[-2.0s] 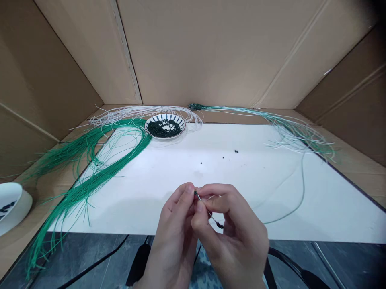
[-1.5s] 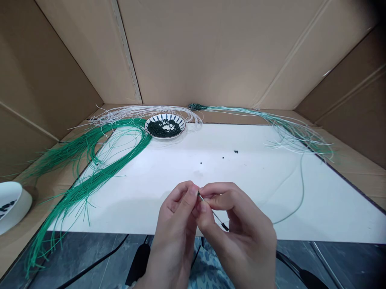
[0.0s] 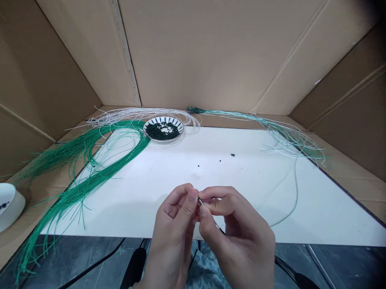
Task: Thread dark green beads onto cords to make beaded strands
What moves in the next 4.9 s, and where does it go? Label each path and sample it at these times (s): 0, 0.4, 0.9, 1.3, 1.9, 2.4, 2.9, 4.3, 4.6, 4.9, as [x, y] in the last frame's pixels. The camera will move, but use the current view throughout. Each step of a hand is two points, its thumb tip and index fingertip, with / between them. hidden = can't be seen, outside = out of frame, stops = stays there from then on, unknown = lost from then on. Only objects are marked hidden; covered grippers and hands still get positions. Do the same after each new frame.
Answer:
white and green cord pair with beads: [216, 224] [219, 227] [220, 230] [225, 228] [233, 220] [239, 231] [244, 237] [229, 219] [217, 217] [214, 207]
dark green bead: [198, 199] [201, 202] [202, 205] [206, 205] [214, 206] [215, 218] [216, 221] [215, 216] [219, 215] [223, 215]
left hand: [206, 185]/[198, 196] [207, 187]/[200, 197] [210, 190]/[200, 199] [212, 189]/[204, 204] [224, 210]/[215, 204] [216, 218]/[219, 222] [214, 221]/[221, 226] [218, 212]/[213, 221] [216, 212]/[208, 219] [200, 194]/[196, 200]
right hand: [201, 207]/[205, 225] [202, 210]/[209, 232] [204, 212]/[214, 235] [206, 210]/[215, 231] [213, 211]/[224, 228] [222, 222]/[238, 236] [224, 229]/[234, 245] [213, 217]/[216, 224] [216, 219]/[222, 228] [218, 219]/[220, 218]

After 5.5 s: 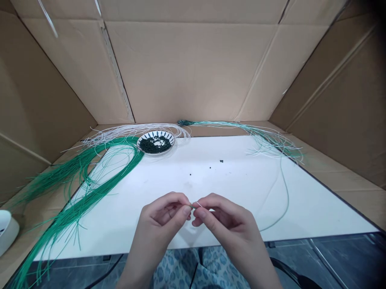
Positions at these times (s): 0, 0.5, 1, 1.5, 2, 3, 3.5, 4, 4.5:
white and green cord pair with beads: [201, 206] [204, 215] [212, 219] [219, 222] [221, 226] [225, 232] [224, 231] [222, 230] [225, 233]
dark green bead: hidden hidden hidden [192, 209] [193, 214] [198, 217] [199, 219] stops
left hand: [192, 205]/[190, 210] [194, 208]/[198, 213] [194, 209]/[195, 217] [197, 207]/[192, 202] [203, 217]/[191, 207] [196, 217]/[207, 217] [196, 219]/[209, 220] [198, 219]/[208, 220] [200, 223]/[209, 221]
right hand: [194, 209]/[190, 209] [202, 214]/[184, 204] [194, 213]/[192, 217] [202, 214]/[201, 220] [203, 218]/[200, 225] [205, 221]/[203, 228] [205, 222]/[204, 228] [205, 221]/[206, 227] [206, 226]/[207, 233]

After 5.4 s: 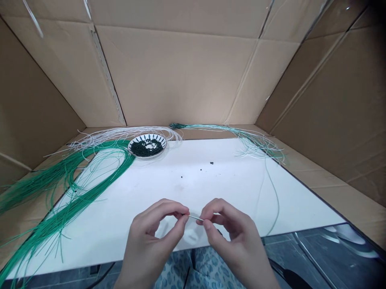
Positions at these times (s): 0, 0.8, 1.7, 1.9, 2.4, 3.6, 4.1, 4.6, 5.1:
white and green cord pair with beads: [199, 218] [208, 225] [209, 230] [208, 229] [212, 237] [215, 226] [212, 224] [211, 225] [214, 228]
dark green bead: hidden [185, 217] [188, 223] [190, 227] [193, 234] [195, 219] [192, 219] [192, 222] [193, 224]
left hand: [183, 216]/[190, 217] [187, 216]/[182, 206] [194, 224]/[187, 218] [197, 228]/[193, 227] [197, 237]/[194, 234] [188, 219]/[199, 221] [185, 219]/[199, 221] [189, 222]/[197, 226] [184, 221]/[195, 225]
right hand: [200, 223]/[203, 225] [194, 219]/[192, 225] [196, 225]/[193, 232] [196, 226]/[193, 236] [199, 234]/[198, 244] [202, 223]/[200, 231] [199, 223]/[195, 228] [197, 220]/[195, 228] [199, 226]/[196, 232]

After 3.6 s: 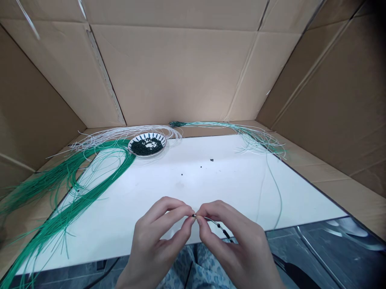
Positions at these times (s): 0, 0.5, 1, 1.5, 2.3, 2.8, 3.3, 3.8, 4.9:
white and green cord pair with beads: [213, 222] [210, 220] [209, 221] [212, 223] [206, 222] [224, 223] [234, 193] [265, 200] [265, 200]
dark green bead: [194, 215] [191, 215] [191, 218] [192, 220] [194, 220] [212, 221] hidden hidden hidden
left hand: [187, 215]/[198, 217] [184, 216]/[197, 217] [187, 218]/[195, 222] [183, 217]/[193, 221] [190, 220]/[194, 227] [210, 216]/[207, 232] [220, 190]/[225, 199] [217, 160]/[214, 156] [223, 160]/[219, 158]
right hand: [201, 219]/[199, 226] [197, 219]/[194, 224] [195, 216]/[193, 224] [197, 222]/[194, 228] [193, 222]/[193, 220] unknown

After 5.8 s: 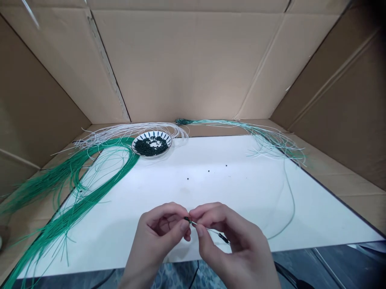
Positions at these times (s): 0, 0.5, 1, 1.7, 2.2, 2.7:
white and green cord pair with beads: [213, 231] [215, 245] [215, 250] [220, 254] [219, 261] [222, 261]
dark green bead: [187, 219] [187, 233] [189, 236] [193, 240] [196, 245] [198, 248]
left hand: [192, 221]/[188, 218] [192, 236]/[190, 235] [189, 235]/[195, 241] [187, 240]/[197, 250] [187, 245]/[197, 253] [187, 248]/[199, 255]
right hand: [198, 224]/[198, 236] [198, 237]/[200, 252] [198, 243]/[201, 257] [204, 251]/[201, 264] [208, 255]/[200, 269] [209, 257]/[199, 267]

